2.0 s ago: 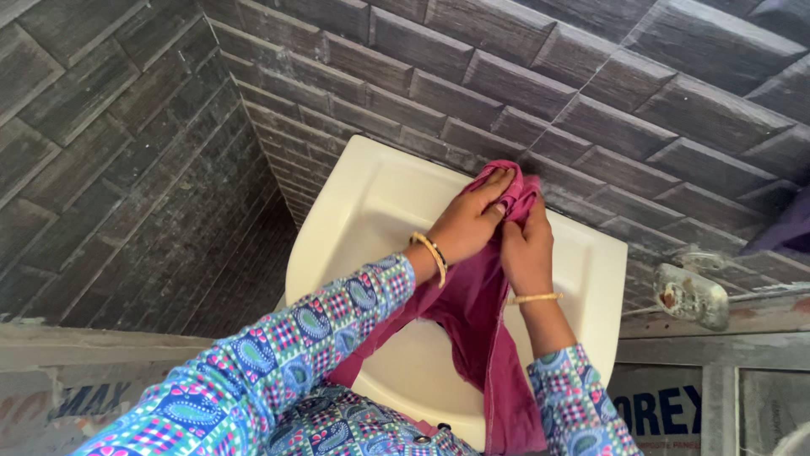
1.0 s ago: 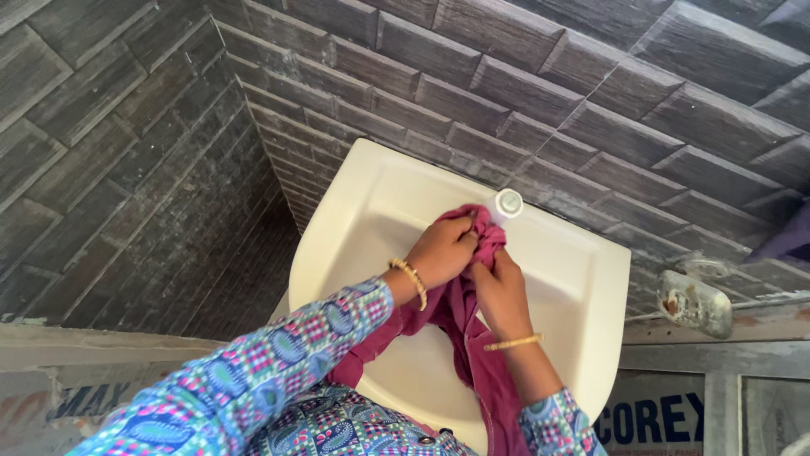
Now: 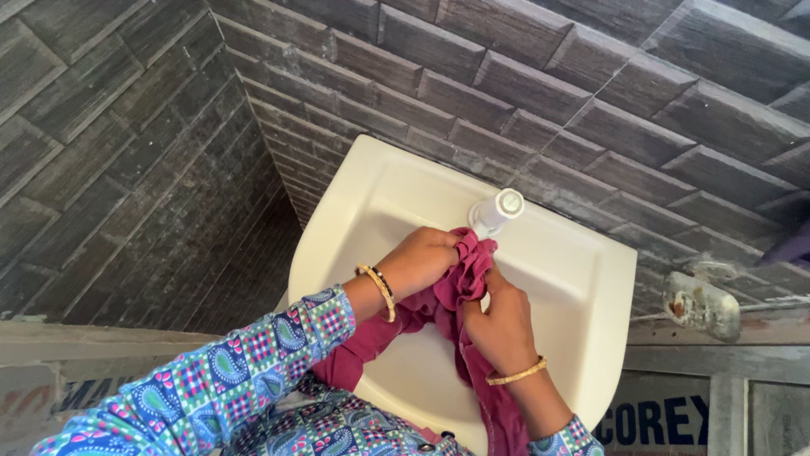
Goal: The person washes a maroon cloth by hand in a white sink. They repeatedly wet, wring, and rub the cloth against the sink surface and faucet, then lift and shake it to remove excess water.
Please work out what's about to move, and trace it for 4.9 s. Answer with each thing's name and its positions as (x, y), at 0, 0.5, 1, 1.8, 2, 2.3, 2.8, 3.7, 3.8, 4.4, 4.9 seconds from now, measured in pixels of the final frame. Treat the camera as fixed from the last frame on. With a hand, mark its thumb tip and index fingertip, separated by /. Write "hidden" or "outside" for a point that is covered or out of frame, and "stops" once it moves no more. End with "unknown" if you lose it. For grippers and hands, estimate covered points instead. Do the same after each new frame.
maroon cloth: (449, 301) (442, 296) (441, 299) (450, 295) (448, 300) (452, 306) (456, 302) (459, 316) (458, 316) (453, 310) (452, 308)
left hand: (454, 258)/(470, 265) (441, 253)/(464, 250) (447, 261)/(464, 253) (450, 278)/(473, 271) (455, 260)/(478, 252) (457, 277)/(484, 255) (469, 268)/(485, 235) (461, 299)/(484, 271) (468, 287)/(480, 267) (466, 274)/(471, 265) (465, 273)/(461, 262)
right hand: (472, 297)/(472, 263) (461, 302)/(457, 278) (456, 292)/(449, 272) (465, 296)/(475, 247) (468, 272)/(475, 225) (474, 294)/(482, 249) (483, 270)/(476, 241) (488, 305)/(474, 267) (490, 293)/(477, 259) (482, 272)/(472, 263) (476, 270)/(478, 272)

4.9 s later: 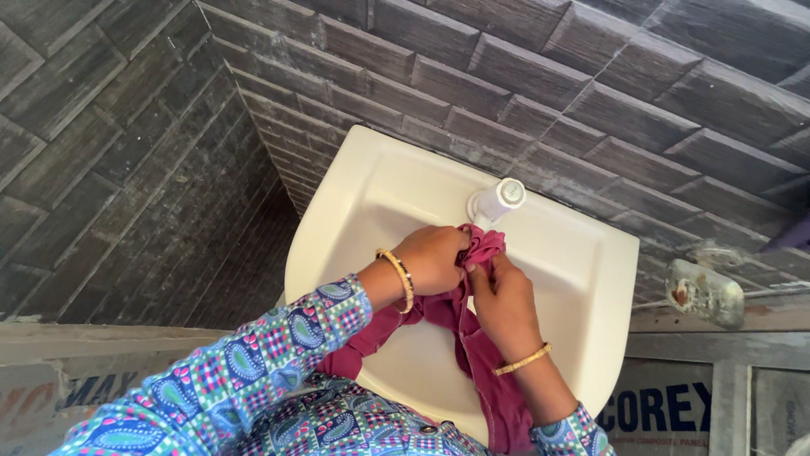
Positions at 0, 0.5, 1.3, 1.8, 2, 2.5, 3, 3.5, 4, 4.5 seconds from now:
left hand: (463, 270)/(459, 259) (449, 273)/(452, 264) (462, 277)/(465, 274) (463, 260)/(476, 256) (459, 266)/(467, 259) (467, 250)/(487, 221) (469, 241)/(483, 213) (455, 249)/(465, 213) (443, 269)/(458, 235) (439, 265)/(459, 217)
right hand: (475, 268)/(477, 269) (468, 267)/(483, 250) (481, 275)/(484, 259) (477, 260)/(481, 234) (484, 268)/(488, 255) (493, 243)/(494, 221) (489, 226)/(497, 222) (495, 240)/(519, 217) (480, 284)/(495, 248) (483, 268)/(502, 226)

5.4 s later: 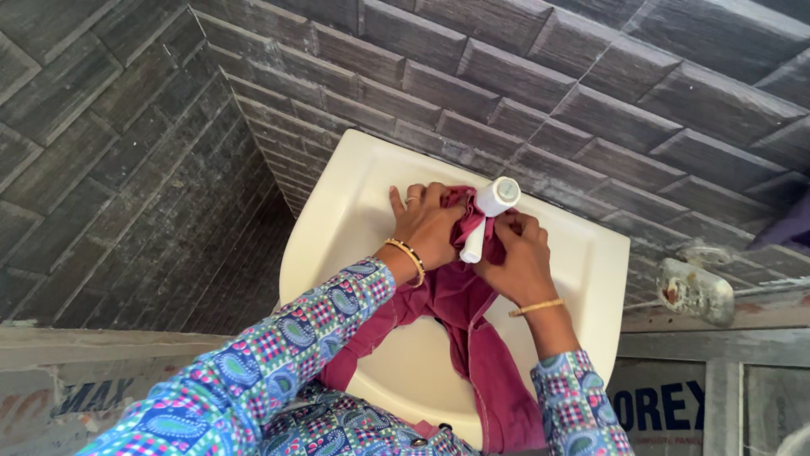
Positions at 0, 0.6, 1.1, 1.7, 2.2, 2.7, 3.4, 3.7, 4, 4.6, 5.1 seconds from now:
maroon cloth: (451, 289) (445, 289) (447, 300) (447, 291) (446, 299) (439, 295) (377, 280) (376, 273) (375, 272) (370, 269) (369, 266)
left hand: (455, 254)/(463, 217) (466, 239)/(475, 199) (433, 255)/(450, 223) (419, 232)/(409, 199) (414, 257)/(422, 217) (427, 230)/(411, 191) (367, 204)/(352, 165) (373, 182)/(352, 145) (367, 178)/(356, 144) (349, 168)/(336, 136) (355, 175)/(344, 145)
right hand: (477, 260)/(492, 223) (491, 245)/(488, 216) (486, 268)/(490, 236) (488, 277)/(526, 240) (469, 313)/(495, 258) (465, 280)/(501, 226) (384, 258)/(422, 222) (389, 206)/(445, 185) (387, 195)/(437, 172) (354, 179)/(364, 149) (373, 194)/(396, 163)

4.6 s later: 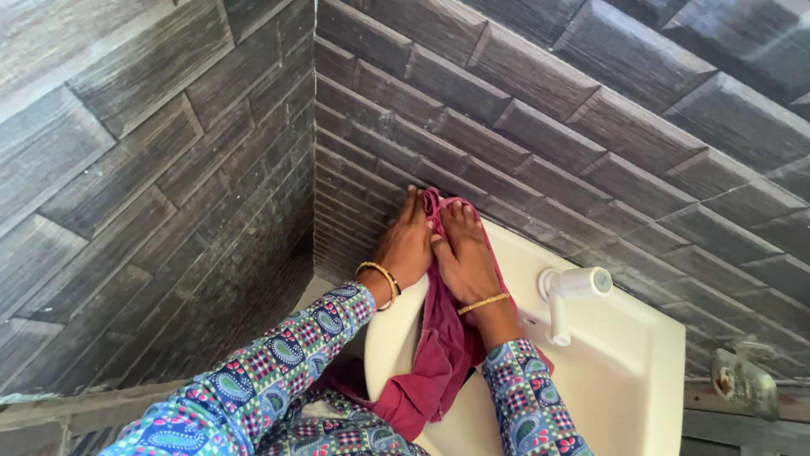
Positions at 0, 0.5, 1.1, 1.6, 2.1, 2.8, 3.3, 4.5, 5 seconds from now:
maroon cloth: (440, 329) (440, 326) (442, 340) (468, 359) (437, 331) (465, 356) (426, 330) (461, 378) (504, 398)
left hand: (429, 223)/(418, 189) (436, 232)/(426, 200) (430, 251)/(433, 218) (384, 328)/(390, 275) (414, 249)/(412, 207) (391, 304)/(400, 258) (405, 254)/(415, 210) (485, 298)/(480, 257) (542, 325)/(521, 324)
right hand: (437, 238)/(446, 207) (452, 254)/(475, 224) (441, 273)/(454, 236) (404, 355)/(404, 308) (434, 265)/(433, 227) (404, 333)/(412, 286) (424, 278)/(433, 234) (488, 317)/(514, 288) (542, 359)/(552, 322)

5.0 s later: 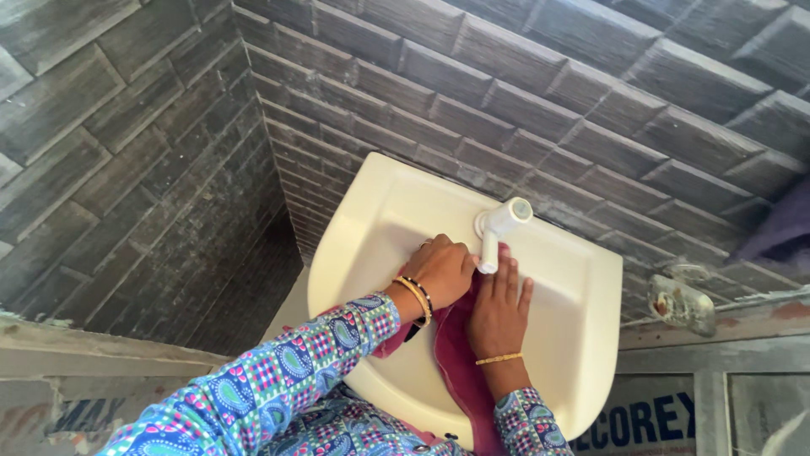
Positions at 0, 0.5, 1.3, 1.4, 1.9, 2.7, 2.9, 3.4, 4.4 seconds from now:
maroon cloth: (453, 332) (485, 313) (493, 303) (491, 304) (484, 304) (501, 318) (499, 324) (491, 338) (493, 346)
left hand: (475, 258)/(461, 262) (503, 256)/(489, 227) (505, 244)/(475, 187) (503, 244)/(481, 186) (517, 245)/(526, 195) (532, 250)/(531, 248) (531, 250)/(528, 250) (527, 244)/(525, 246) (516, 228)/(509, 179)
right hand: (485, 294)/(491, 259) (586, 284)/(597, 277) (497, 187)/(493, 213) (507, 178)/(501, 215) (521, 249)/(535, 240) (592, 286)/(617, 305) (589, 266)/(623, 268) (575, 294)/(617, 283) (541, 278)/(558, 256)

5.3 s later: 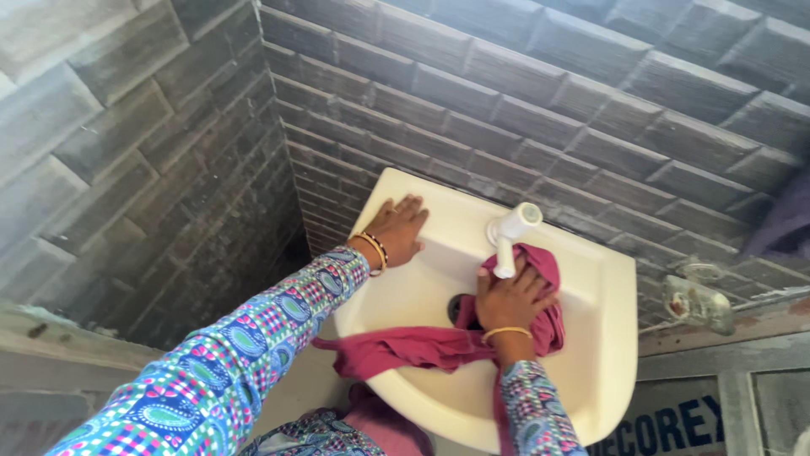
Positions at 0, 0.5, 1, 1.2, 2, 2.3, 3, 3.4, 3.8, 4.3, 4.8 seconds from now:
maroon cloth: (487, 332) (492, 331) (457, 328) (453, 340) (456, 368) (415, 368) (428, 367) (430, 366) (413, 355) (436, 355) (426, 368)
left hand: (423, 243)/(426, 209) (411, 228)/(420, 203) (404, 215)/(414, 208) (395, 199)/(410, 200) (403, 251)/(421, 235) (404, 275)/(418, 267) (406, 275)/(409, 276) (406, 279)/(408, 275) (415, 287)/(408, 279) (416, 282)/(407, 278) (410, 278)/(405, 278)
right hand: (483, 273)/(526, 258) (436, 239)/(484, 256) (388, 301)/(391, 300) (367, 350)/(366, 326) (463, 362)/(483, 366) (414, 356)/(410, 347) (421, 353)/(427, 355) (402, 332)/(414, 295) (406, 414)/(406, 314) (450, 316)/(455, 290) (417, 360)/(419, 329)

